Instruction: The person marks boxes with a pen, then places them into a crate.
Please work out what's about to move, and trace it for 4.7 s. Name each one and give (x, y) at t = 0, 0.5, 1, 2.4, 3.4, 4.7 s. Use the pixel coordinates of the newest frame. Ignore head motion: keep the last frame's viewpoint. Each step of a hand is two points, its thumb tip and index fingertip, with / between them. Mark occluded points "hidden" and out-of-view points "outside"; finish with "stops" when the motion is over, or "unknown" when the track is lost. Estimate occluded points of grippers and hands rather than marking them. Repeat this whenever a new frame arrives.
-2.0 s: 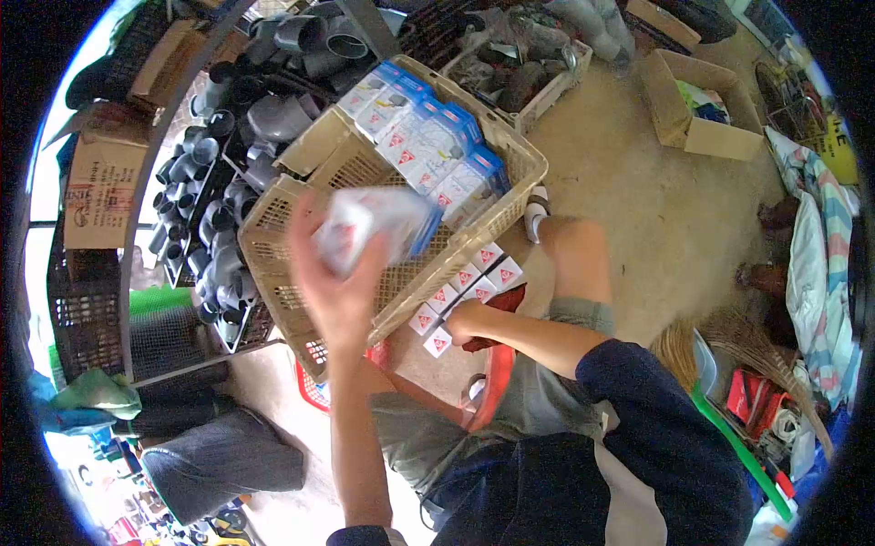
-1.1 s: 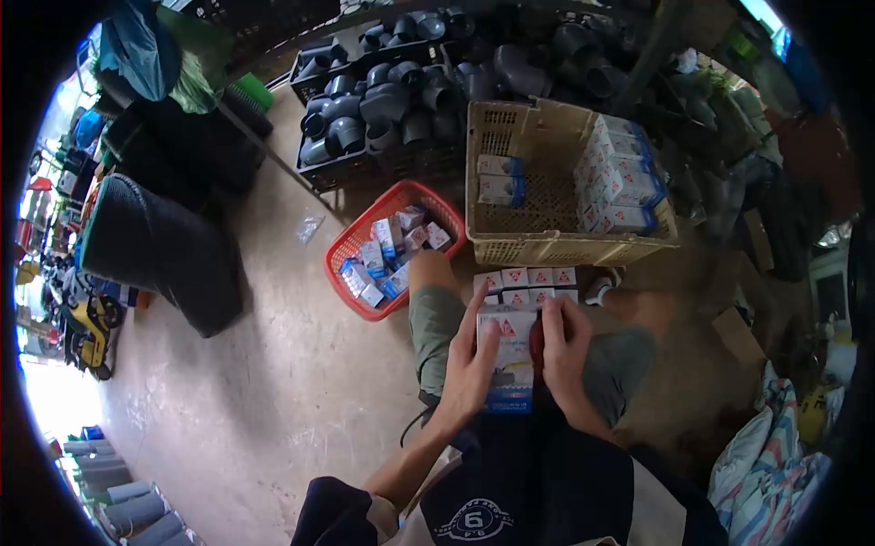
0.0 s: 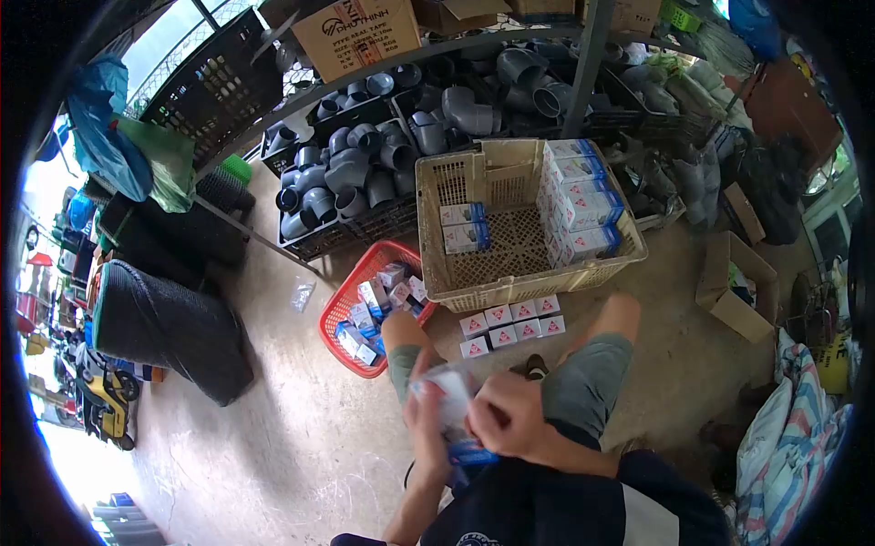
white and blue product box: (454, 415) (472, 400) (470, 397) (442, 375) (477, 403) (447, 362)
dark red cloth: (489, 416) (513, 393) (510, 387) (511, 420) (497, 349) (517, 406)
left hand: (428, 383)/(426, 357) (453, 368)/(441, 344) (445, 363)/(437, 341) (374, 352)/(410, 317) (444, 351)/(465, 333) (386, 346)/(422, 311)
right hand: (473, 402)/(487, 413) (491, 382)/(505, 388) (484, 374)/(502, 382) (522, 352)/(520, 381) (473, 330)/(489, 341) (493, 342)/(498, 361)

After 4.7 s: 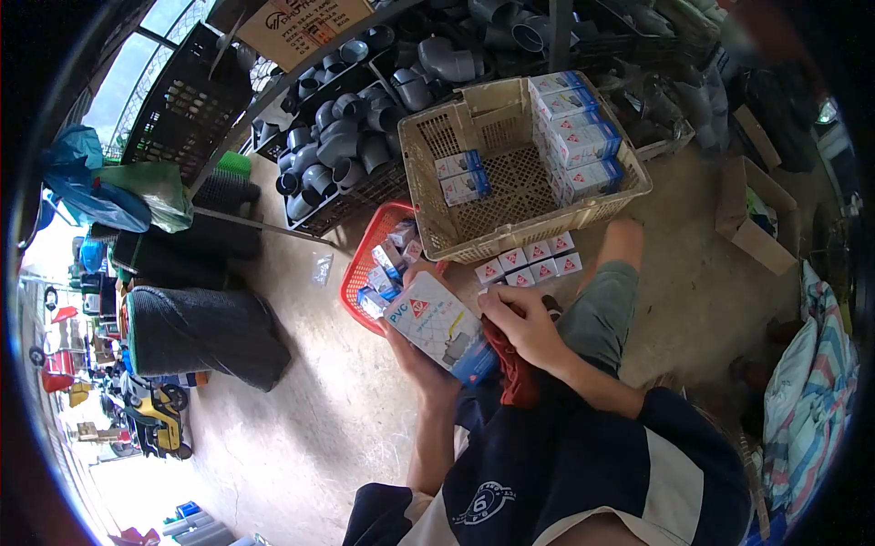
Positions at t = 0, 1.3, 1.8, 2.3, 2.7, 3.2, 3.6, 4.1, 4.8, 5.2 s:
white and blue product box: (440, 326) (466, 328) (495, 358) (484, 360) (452, 322) (424, 324) (468, 350) (458, 356) (450, 342) (474, 378)
dark red cloth: (511, 366) (521, 361) (508, 301) (503, 294) (504, 283) (489, 304) (496, 298) (467, 342) (463, 332) (461, 317)
left hand: (377, 321)/(412, 279) (415, 318)/(419, 276) (452, 321)/(461, 284) (441, 312)/(470, 287) (408, 304)/(446, 276) (366, 312)/(402, 276) (401, 332)/(435, 293) (414, 312)/(453, 283) (416, 315)/(457, 290) (419, 322)/(455, 299)
right hand: (479, 303)/(489, 321) (497, 286)/(498, 308) (482, 291)/(506, 304) (477, 272)/(493, 282) (442, 348)/(468, 348) (449, 364)/(469, 359) (497, 219)/(500, 242) (471, 341)/(473, 312) (455, 367)/(463, 362) (448, 352)/(458, 348)

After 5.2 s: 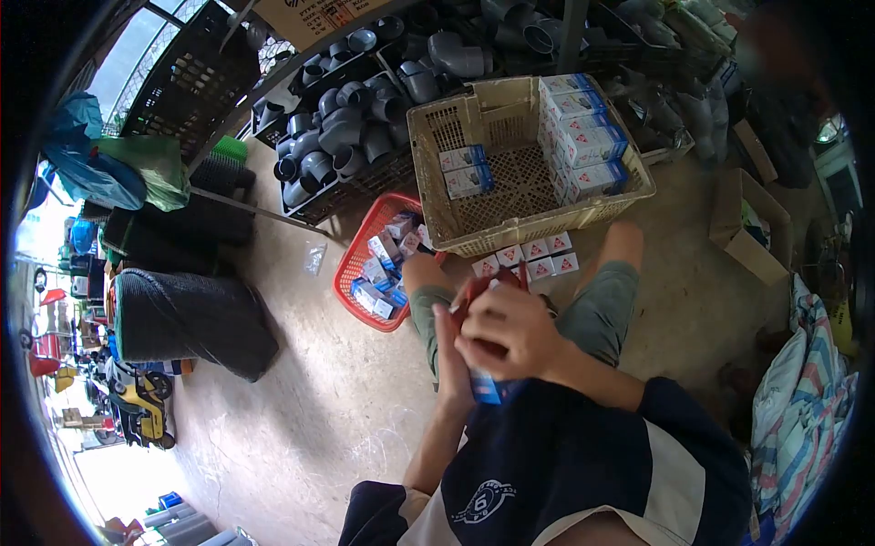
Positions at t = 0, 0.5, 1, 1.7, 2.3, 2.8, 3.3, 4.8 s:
white and blue product box: (484, 369) (459, 342) (462, 327) (469, 329) (481, 295) (475, 171) (472, 202) (479, 191)
dark red cloth: (479, 303) (469, 307) (474, 334) (513, 288) (538, 319) hidden hidden (528, 302)
left hand: (431, 309)/(465, 287) (412, 317)/(452, 282) (508, 340)/(417, 284) (493, 356)/(434, 293) (471, 316)/(454, 280) (417, 208)/(406, 201) (425, 223)/(414, 205) (478, 275)/(475, 273)
right hand: (464, 340)/(475, 335) (468, 336)/(475, 332) (462, 334)/(474, 327) (502, 267)/(508, 276) (511, 325)/(506, 267) (489, 184)/(479, 151) (478, 210)/(476, 189) (516, 279)/(523, 287)

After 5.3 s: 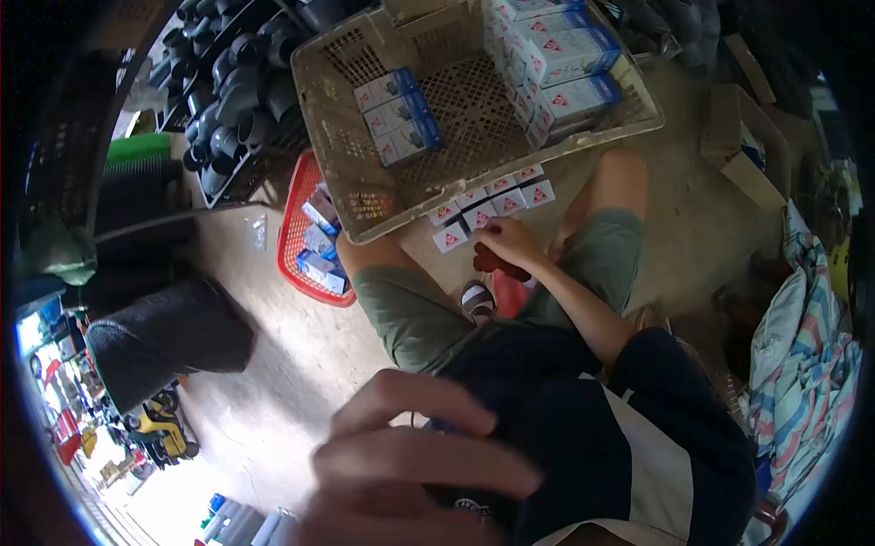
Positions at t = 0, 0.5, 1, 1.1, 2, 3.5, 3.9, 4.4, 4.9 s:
white and blue product box: (574, 52) (574, 52) (574, 52) (573, 60) (444, 327) (382, 341) (379, 351) (376, 362) (458, 379)
dark red cloth: (498, 262) (489, 259) (495, 267) (495, 266) (508, 257) (403, 452) (434, 448) (454, 440) (463, 392)
left hand: outside (705, 423)/(739, 432) (563, 90)/(540, 33) (560, 88)/(545, 32) (408, 326)/(461, 282) (353, 368)/(364, 332) (342, 378)/(338, 335) (337, 385)/(335, 338) (405, 375)/(411, 316)
right hand: (477, 230)/(485, 236) (474, 237)/(479, 242) (486, 241)/(490, 240) (488, 242)/(492, 241) (507, 214)/(494, 223) (387, 450)/(392, 438) (404, 443)/(406, 432) (429, 437)/(444, 420) (428, 380)/(454, 333)

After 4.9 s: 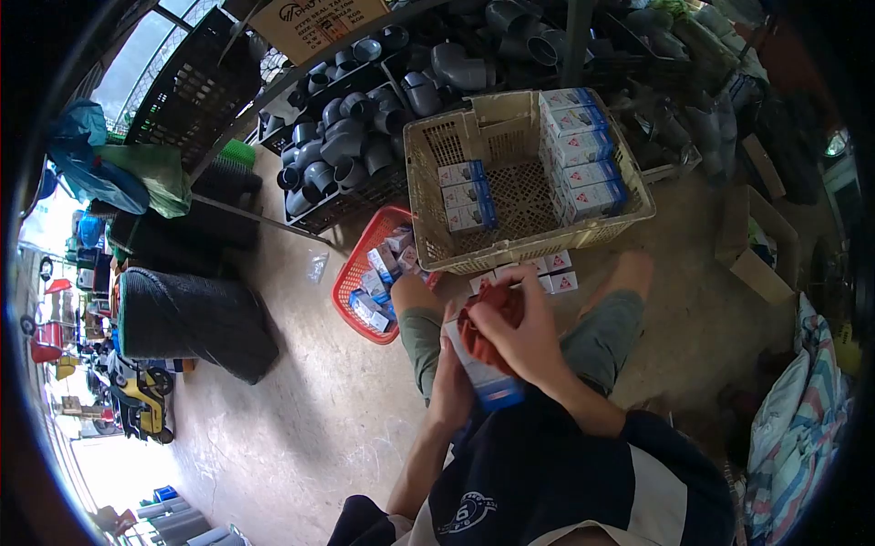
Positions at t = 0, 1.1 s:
white and blue product box: (481, 363) (439, 338)
dark red cloth: (492, 325) (443, 358)
left hand: (451, 333)/(460, 307) (414, 339)/(447, 306)
right hand: (476, 305)/(494, 290) (435, 407)/(440, 403)

